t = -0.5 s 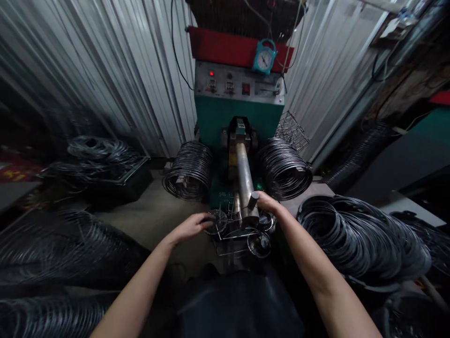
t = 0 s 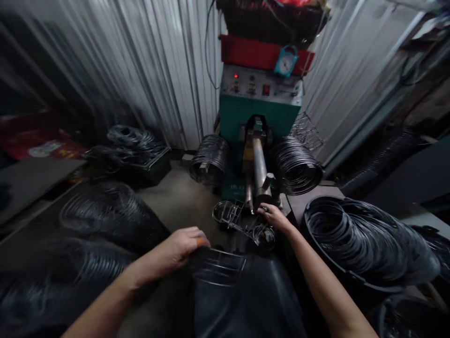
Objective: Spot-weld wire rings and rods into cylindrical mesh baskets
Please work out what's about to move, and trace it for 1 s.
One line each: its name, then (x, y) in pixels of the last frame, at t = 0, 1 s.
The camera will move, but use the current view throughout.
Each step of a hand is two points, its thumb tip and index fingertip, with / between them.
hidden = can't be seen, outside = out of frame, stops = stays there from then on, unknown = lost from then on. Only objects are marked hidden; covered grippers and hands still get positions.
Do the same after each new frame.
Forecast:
round wire mesh basket: (219, 267) (179, 268)
wire grid basket frame: (243, 222) (231, 236)
left hand: (200, 249)/(208, 254) (178, 261)/(177, 261)
right hand: (257, 210)/(257, 215) (242, 232)/(246, 237)

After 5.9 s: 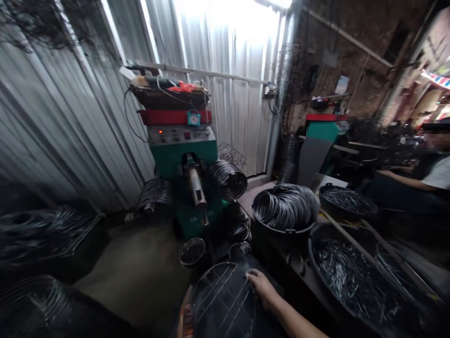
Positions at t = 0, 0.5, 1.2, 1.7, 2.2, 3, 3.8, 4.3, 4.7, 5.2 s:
wire grid basket frame: (222, 302) (225, 296) (228, 288) (224, 293) (225, 293) (225, 295) (230, 298) (218, 264) stops
thin wire ring: hidden hidden (262, 216) (225, 295) (225, 294) (225, 297) (230, 298) (218, 265) stops
thin wire ring: hidden hidden hidden hidden hidden hidden hidden (236, 187) (245, 181) (260, 169)
right hand: (243, 270)/(244, 274) (274, 219)/(274, 214) (273, 208)/(269, 206) (246, 268)/(243, 269) (246, 270)/(241, 267) (252, 299)/(242, 270) (248, 223)/(247, 223) (241, 196)/(240, 196) unknown

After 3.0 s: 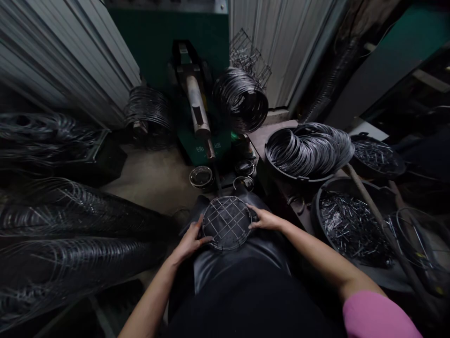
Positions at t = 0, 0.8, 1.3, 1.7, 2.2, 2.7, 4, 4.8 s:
wire grid basket frame: (227, 223) (231, 223) (222, 203) (222, 203) (222, 203) (222, 203) (225, 224) (223, 225)
thin wire ring: (227, 223) (231, 223) (222, 204) (222, 204) (222, 204) (222, 204) hidden hidden
thin wire ring: hidden hidden (253, 119) (267, 110) (302, 89) (230, 198) (226, 224) (225, 226)
thin wire ring: hidden hidden hidden (152, 133) (154, 137) (123, 146) hidden hidden
left hand: (211, 236)/(204, 215) (208, 223)/(212, 211) (186, 205)/(184, 182) (175, 156)/(170, 146) (175, 157)/(174, 153) (122, 150)/(120, 143) (204, 222)/(204, 212) (213, 247)/(200, 212)
right hand: (251, 228)/(245, 205) (260, 166)/(258, 165) (257, 132)/(255, 133) unknown

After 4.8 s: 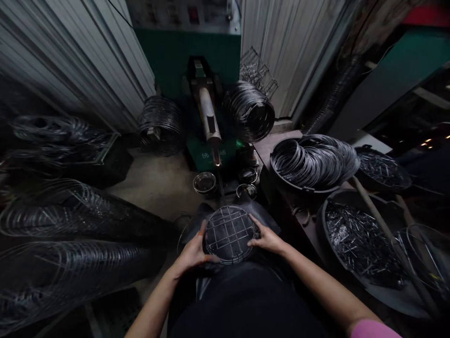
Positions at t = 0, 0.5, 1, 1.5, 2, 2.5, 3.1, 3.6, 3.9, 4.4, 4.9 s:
wire grid basket frame: (229, 234) (228, 242) (229, 234) (229, 232) (230, 231) (230, 231) (231, 231) (235, 229) (231, 239) (223, 273) (216, 267)
thin wire ring: hidden (186, 207) (228, 226) (230, 231) (230, 232) (230, 232) hidden hidden hidden hidden hidden
left hand: (217, 256)/(205, 218) (162, 215)/(163, 214) (207, 217)/(205, 208) (209, 226)/(207, 217) (212, 228)/(209, 219) (223, 251)/(205, 220) (217, 242)/(201, 215) (237, 205)/(230, 208) (224, 215)/(225, 210) (207, 234)/(210, 225) (201, 234)/(201, 217)
right hand: (249, 245)/(248, 215) (241, 228)/(237, 218) (250, 208)/(243, 205) (248, 212)/(242, 207) (248, 218)/(246, 211) (248, 234)/(247, 213) (258, 211)/(255, 202) (263, 199)/(263, 197) (263, 221)/(262, 219) (258, 239)/(258, 236) (275, 212)/(274, 209)

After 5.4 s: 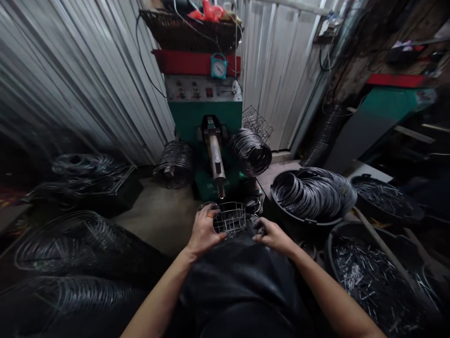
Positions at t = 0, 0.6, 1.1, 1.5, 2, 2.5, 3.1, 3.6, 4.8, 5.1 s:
wire grid basket frame: (229, 222) (236, 226) (232, 226) (227, 217) (221, 215) (222, 210) (220, 205) (217, 205) (228, 220) (228, 222)
left hand: (223, 233)/(219, 213) (230, 235)/(227, 216) (224, 234)/(222, 215) (220, 225)/(216, 208) (222, 214)/(216, 200) (219, 208)/(214, 196) (219, 200)/(214, 189) (211, 212)/(198, 198) (225, 230)/(219, 211) (223, 231)/(219, 212)
right hand: (255, 239)/(254, 230) (239, 232)/(233, 232) (232, 235)/(227, 233) (228, 225)/(222, 224) (225, 213)/(222, 213) (228, 207)/(224, 202) (230, 198)/(231, 196) (255, 225)/(257, 225) (242, 224)/(236, 220) (232, 226)/(227, 226)

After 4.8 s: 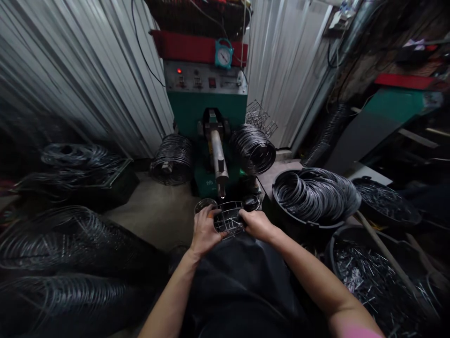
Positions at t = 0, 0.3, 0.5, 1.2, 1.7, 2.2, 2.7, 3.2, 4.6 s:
wire grid basket frame: (229, 220) (229, 222) (231, 223) (225, 217) (221, 215) (222, 206) (221, 202) (216, 202) (224, 223)
left hand: (226, 230)/(220, 211) (223, 232)/(220, 212) (223, 232)/(219, 211) (219, 225)/(216, 207) (219, 215)/(216, 199) (219, 209)/(212, 194) (218, 201)/(209, 189) (211, 211)/(196, 194) (220, 233)/(216, 211)
right hand: (244, 225)/(237, 220) (233, 227)/(227, 226) (231, 233)/(226, 228) (229, 226)/(222, 223) (227, 213)/(222, 212) (236, 212)/(238, 207) (249, 226)/(251, 226) (256, 225)/(257, 225) (233, 227)/(229, 219)

